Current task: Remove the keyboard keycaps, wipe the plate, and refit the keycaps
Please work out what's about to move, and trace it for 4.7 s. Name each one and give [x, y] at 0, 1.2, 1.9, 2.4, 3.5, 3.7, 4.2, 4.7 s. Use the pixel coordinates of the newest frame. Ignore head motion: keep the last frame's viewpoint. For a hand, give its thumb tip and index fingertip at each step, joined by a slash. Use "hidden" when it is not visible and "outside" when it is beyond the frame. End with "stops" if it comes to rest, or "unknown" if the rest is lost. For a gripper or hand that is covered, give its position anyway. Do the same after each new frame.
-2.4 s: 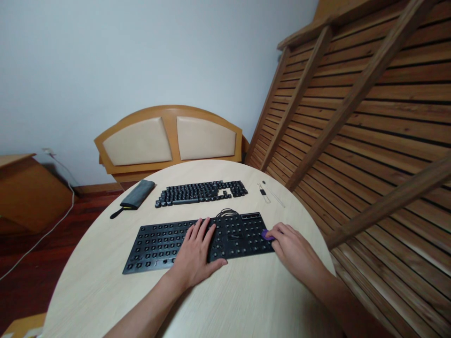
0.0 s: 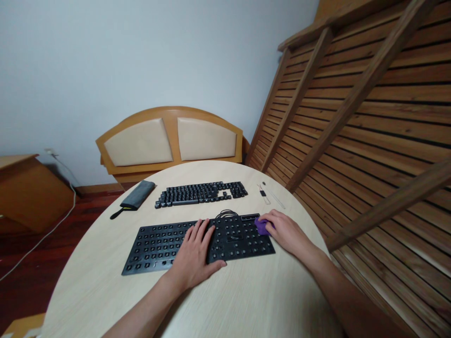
purple cleaning cloth: [261, 226] [268, 231] [244, 216] [266, 217] [279, 253] [280, 258] [268, 228] [259, 222]
right hand: [269, 221]/[259, 222] [266, 232]/[259, 232] [247, 216]/[241, 219] [267, 217]/[261, 217] [282, 255]/[270, 250] [283, 259]/[272, 257] [274, 231]/[262, 227] [267, 224]/[257, 224]

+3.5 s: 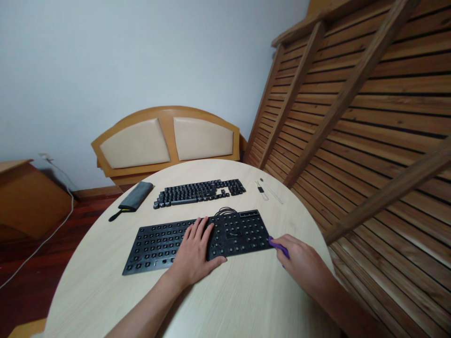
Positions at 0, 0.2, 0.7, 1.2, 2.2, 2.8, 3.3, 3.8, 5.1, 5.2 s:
purple cleaning cloth: [278, 247] [279, 252] [266, 223] [258, 218] [260, 223] [271, 248] [268, 239] [268, 241] [261, 242] [261, 242]
right hand: [281, 249]/[269, 245] [282, 253]/[271, 252] [272, 226]/[261, 222] [265, 220]/[256, 220] [269, 229]/[260, 229] [282, 250]/[272, 253] [269, 239]/[260, 236] [274, 249]/[264, 246] [262, 242]/[262, 249] [264, 241]/[264, 249]

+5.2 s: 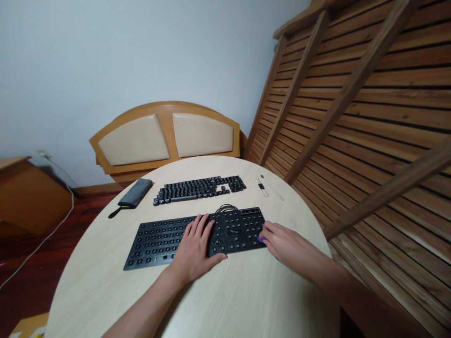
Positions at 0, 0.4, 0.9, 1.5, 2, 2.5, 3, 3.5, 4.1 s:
purple cleaning cloth: [261, 238] [271, 239] [275, 248] [280, 246] [245, 223] [272, 216] [260, 227] [248, 240] hidden
right hand: [264, 238]/[264, 245] [270, 234]/[266, 238] [277, 248]/[271, 250] [284, 246]/[275, 246] [245, 221]/[241, 222] [273, 215]/[268, 218] [242, 211]/[239, 213] [251, 242]/[248, 246] [225, 212]/[223, 212]

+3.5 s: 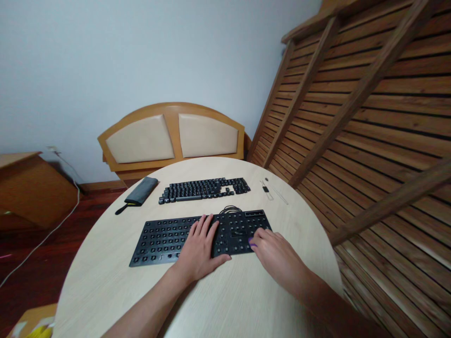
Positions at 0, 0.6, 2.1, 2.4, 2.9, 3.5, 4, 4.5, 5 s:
purple cleaning cloth: [252, 242] hidden [236, 223] [235, 225] [233, 224] [231, 228] [230, 230] [227, 236] [219, 235]
black keyboard base without keycaps: [205, 237] [206, 235] [222, 235] stops
left hand: [231, 257]/[219, 223] [225, 256]/[218, 224] [226, 259]/[214, 222] [226, 260]/[215, 222] [226, 259]/[215, 222] [226, 260]/[214, 222] [226, 261]/[215, 222] [226, 245]/[220, 221] [219, 228]/[217, 229]
right hand: [255, 245]/[251, 248] [229, 214]/[227, 214] [240, 227]/[235, 226] [236, 226]/[234, 228] [236, 226]/[232, 227] [233, 233]/[229, 234] [231, 236]/[228, 238] [232, 224]/[228, 225] [224, 238]/[224, 220]

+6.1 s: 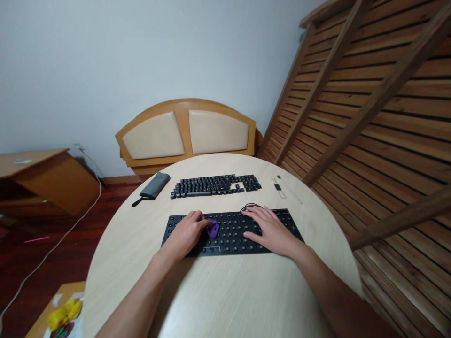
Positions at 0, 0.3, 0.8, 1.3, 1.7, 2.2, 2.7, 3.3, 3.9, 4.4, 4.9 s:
purple cleaning cloth: [212, 228] [186, 229] [190, 213] [172, 224] [182, 211] [195, 216] [169, 208] [156, 221] [151, 220] [147, 230] [153, 206]
left hand: [202, 225]/[212, 226] [174, 228]/[186, 227] [181, 214]/[191, 211] [161, 223]/[173, 223] [173, 214]/[183, 210] [190, 225]/[194, 223] [163, 210]/[171, 212] [145, 224]/[159, 220] [143, 225]/[155, 217] [135, 236]/[152, 227] [140, 211]/[156, 201]

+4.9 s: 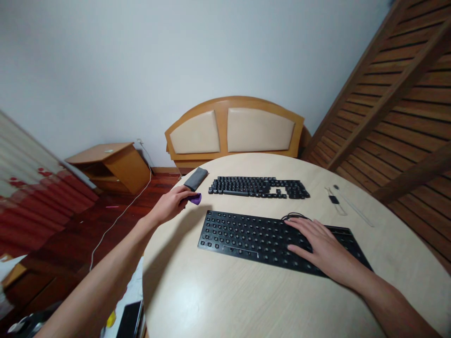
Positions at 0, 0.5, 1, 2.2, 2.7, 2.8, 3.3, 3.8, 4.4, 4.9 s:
purple cleaning cloth: [195, 198] [212, 217] [190, 203] [198, 210] [210, 233] [210, 230] [214, 224] [222, 237] [222, 237] [288, 259]
left hand: [184, 201]/[198, 194] [200, 217]/[214, 216] [179, 204]/[193, 200] [189, 213]/[199, 211] [201, 229]/[215, 232] [201, 226]/[215, 228] [204, 220]/[217, 221] [218, 241]/[228, 241] [213, 238]/[220, 240] [280, 253]/[290, 251]

